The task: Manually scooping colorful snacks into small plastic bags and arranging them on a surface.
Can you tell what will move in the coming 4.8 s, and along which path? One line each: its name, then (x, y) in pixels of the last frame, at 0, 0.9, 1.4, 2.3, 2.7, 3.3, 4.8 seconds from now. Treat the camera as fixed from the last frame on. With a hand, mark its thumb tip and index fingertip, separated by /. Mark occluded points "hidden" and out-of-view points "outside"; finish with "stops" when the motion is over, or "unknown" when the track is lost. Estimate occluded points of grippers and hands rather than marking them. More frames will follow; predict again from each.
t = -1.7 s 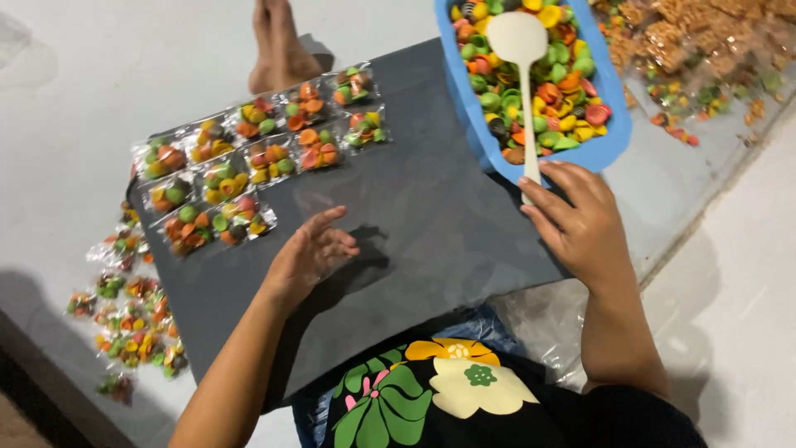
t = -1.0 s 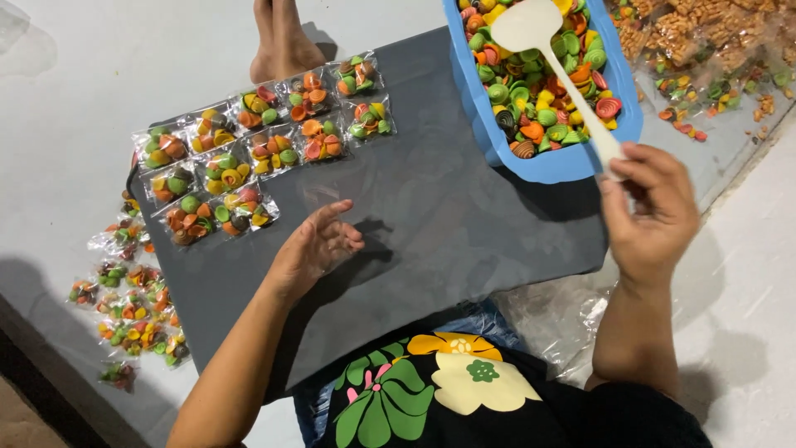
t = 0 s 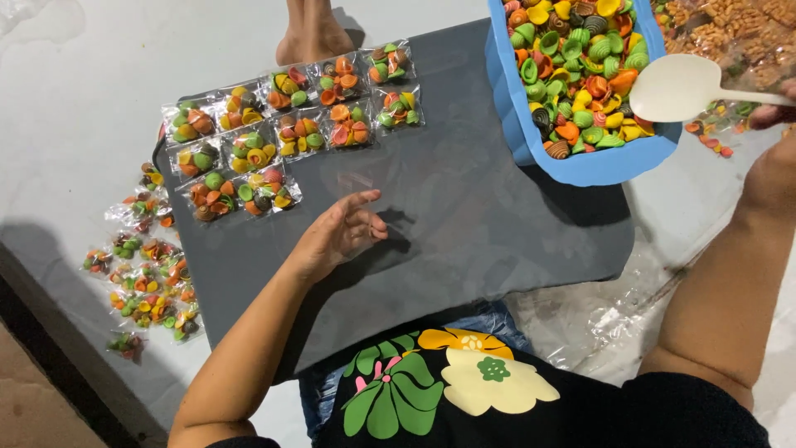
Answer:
white plastic spoon: (664, 81) (672, 83) (688, 89) (429, 186) (501, 218) (409, 217) (710, 152)
small clear plastic snack bag: (353, 214) (354, 212) (358, 212) (364, 217) (370, 233) (368, 211) (357, 199)
left hand: (339, 209)/(376, 195) (341, 206)/(376, 193) (343, 206)/(379, 191) (352, 214)/(383, 197) (350, 223)/(393, 201) (353, 232)/(376, 197) (334, 204)/(350, 190)

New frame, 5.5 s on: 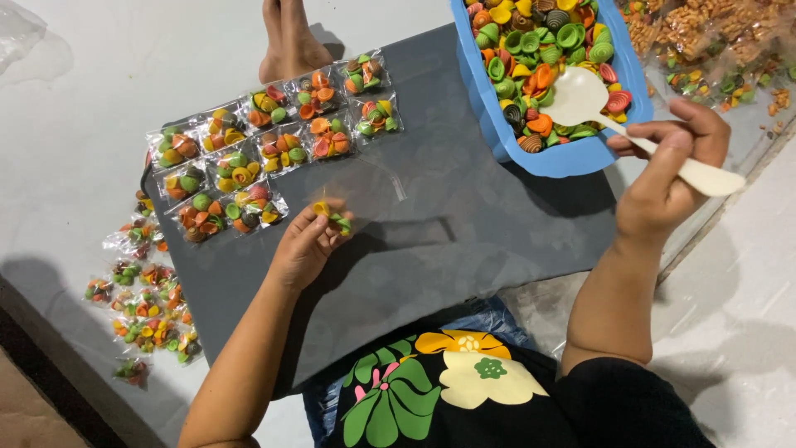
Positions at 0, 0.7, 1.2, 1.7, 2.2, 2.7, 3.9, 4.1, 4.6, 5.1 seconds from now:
white plastic spoon: (619, 129) (642, 128) (601, 150) (479, 191) (493, 189) (582, 139) (550, 112) stops
small clear plastic snack bag: (345, 210) (352, 211) (357, 211) (364, 212) (325, 187) (315, 190) (331, 192) (368, 221) (387, 233) (379, 234)
left hand: (324, 218)/(339, 202) (330, 220)/(344, 204) (335, 222)/(350, 206) (338, 225)/(355, 209) (324, 223)/(323, 198) (315, 215)/(313, 180) (345, 218)/(331, 188) (377, 240)/(366, 209) (376, 240)/(373, 221) (364, 231)/(364, 225)
right hand: (682, 133)/(680, 103) (744, 151)/(735, 120) (725, 175)/(708, 133) (563, 205)/(549, 177) (584, 252)/(576, 198) (642, 231)/(629, 176) (446, 270)/(463, 204) (379, 248)/(381, 192) (391, 241)/(394, 221) (394, 226)/(391, 213)

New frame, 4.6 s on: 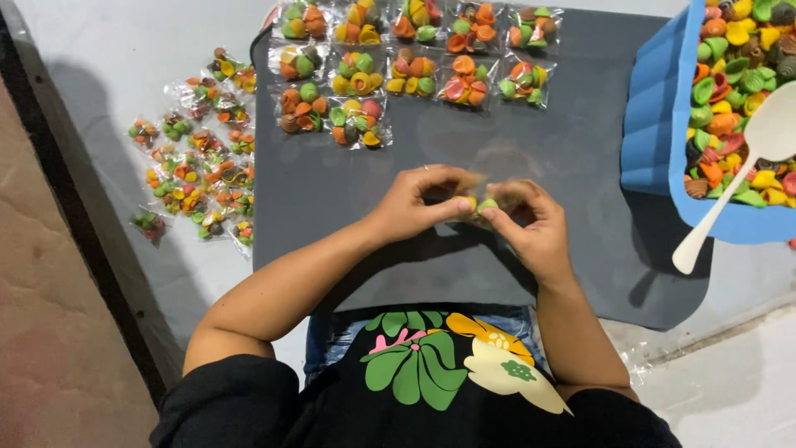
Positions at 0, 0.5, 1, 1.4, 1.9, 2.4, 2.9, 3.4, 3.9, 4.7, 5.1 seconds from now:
small clear plastic snack bag: (483, 202) (475, 199) (478, 208) (478, 198) (477, 156) (579, 68) (592, 11) (586, 9) (591, 30) stops
left hand: (472, 205)/(473, 183) (460, 189)/(461, 183) (455, 186)/(467, 186) (465, 208)/(470, 176) (463, 194)/(466, 158) (471, 208)/(487, 168) (466, 199)/(479, 172) (466, 194)/(479, 167) (470, 194)/(485, 168) (423, 158)/(440, 139) (423, 157)/(439, 142)
right hand: (480, 211)/(491, 192) (492, 198)/(494, 183) (502, 200)/(498, 198) (507, 196)/(499, 196) (458, 203)/(484, 160) (573, 85)/(610, 66) (594, 22)/outside (598, 22)/outside (577, 42)/outside (668, 296)/(680, 299) (599, 245)/(624, 238)

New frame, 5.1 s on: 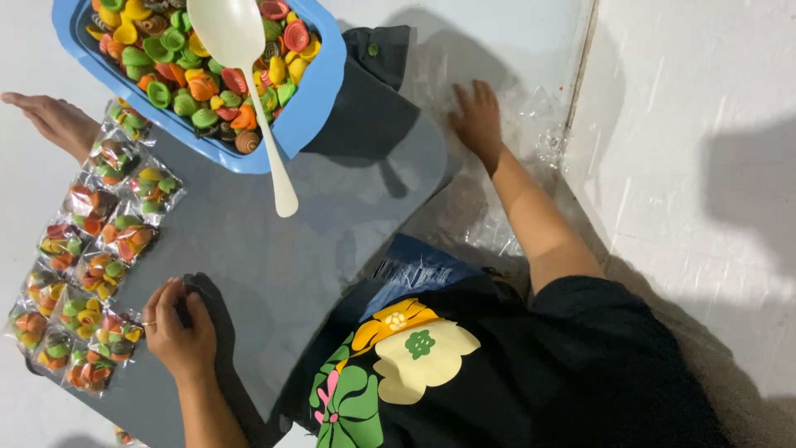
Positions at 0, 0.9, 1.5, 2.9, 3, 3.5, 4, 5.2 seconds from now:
small clear plastic snack bag: hidden (482, 86) (179, 267) (163, 265) (159, 266) (148, 287) (179, 284) (168, 300)
left hand: (189, 297)/(176, 284) (192, 295)/(183, 285) (220, 281)/(213, 269) (209, 294)/(204, 287) (207, 295)/(193, 285) (182, 306)/(175, 275) (196, 299)/(197, 296) (181, 311)/(170, 315)
right hand: (451, 113)/(457, 84) (529, 129)/(523, 87) (190, 273)/(144, 268) (203, 268)/(211, 267) (200, 269)/(207, 267) (189, 336)/(177, 325) (170, 298)/(127, 262) (181, 309)/(170, 311)

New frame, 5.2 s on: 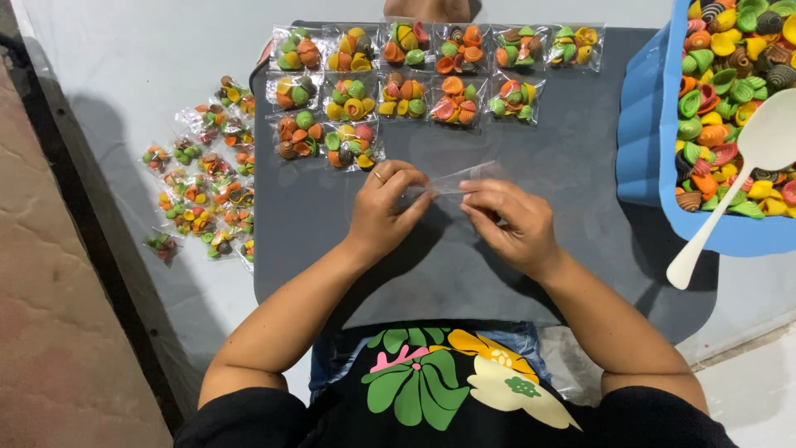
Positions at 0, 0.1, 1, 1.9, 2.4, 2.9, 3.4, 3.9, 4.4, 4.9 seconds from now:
white plastic spoon: (741, 178) (741, 178) (741, 178) (741, 178) (741, 178) (741, 178) (741, 178) outside outside outside
small clear plastic snack bag: (454, 182) (448, 185) (460, 191) (455, 193) (422, 164) (417, 162) (417, 166) stops
left hand: (431, 191)/(426, 185) (429, 190)/(424, 183) (453, 227)/(447, 153) (437, 215)/(445, 159) (403, 155)/(434, 135) (395, 151)/(430, 131) (393, 154)/(430, 137) (397, 155)/(432, 139) (397, 163)/(434, 146) (393, 164)/(429, 146)
right hand: (464, 203)/(464, 197) (458, 207)/(459, 193) (462, 216)/(450, 183) (483, 243)/(481, 192) outside (458, 408)/(482, 353) (646, 261)/(729, 220) (783, 275)/(791, 257) outside outside

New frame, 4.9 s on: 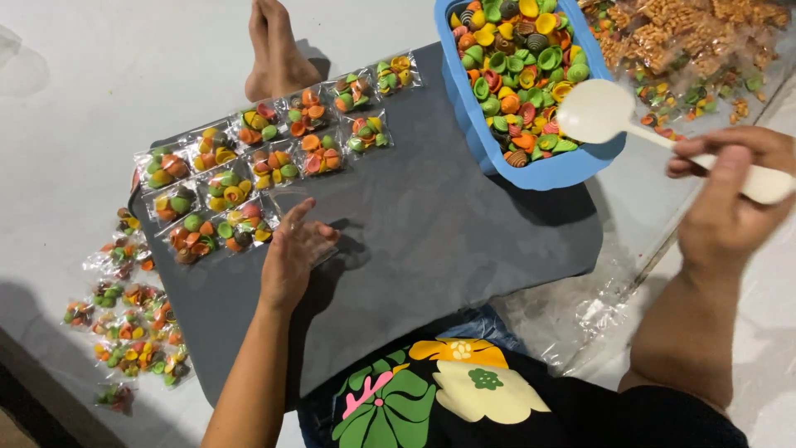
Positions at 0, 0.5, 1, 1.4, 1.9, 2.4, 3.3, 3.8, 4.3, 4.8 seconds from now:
white plastic spoon: (647, 136) (600, 121) (602, 120) (576, 141) (470, 188) (460, 192) (379, 153) (390, 132) (555, 128) (626, 147)
small clear plastic snack bag: (305, 230) (307, 227) (386, 235) (388, 242) (380, 248) (386, 242) (374, 259) (384, 235) (359, 227) (363, 213)
left hand: (277, 233)/(312, 203) (283, 232)/(315, 205) (361, 227)/(398, 211) (364, 234)/(402, 213) (361, 238)/(400, 213) (361, 233)/(400, 213) (352, 246)/(395, 219) (368, 238)/(380, 214) (354, 228)/(364, 200) (343, 226)/(354, 193)
right hand: (739, 146)/(724, 136) (701, 118)/(680, 117) (709, 137)/(691, 125) (704, 156)/(682, 141) (579, 178)/(557, 170) (565, 183)/(543, 174) (394, 259)/(383, 232) (379, 231)/(388, 212) (628, 211)/(628, 185) (688, 166)/(693, 148)

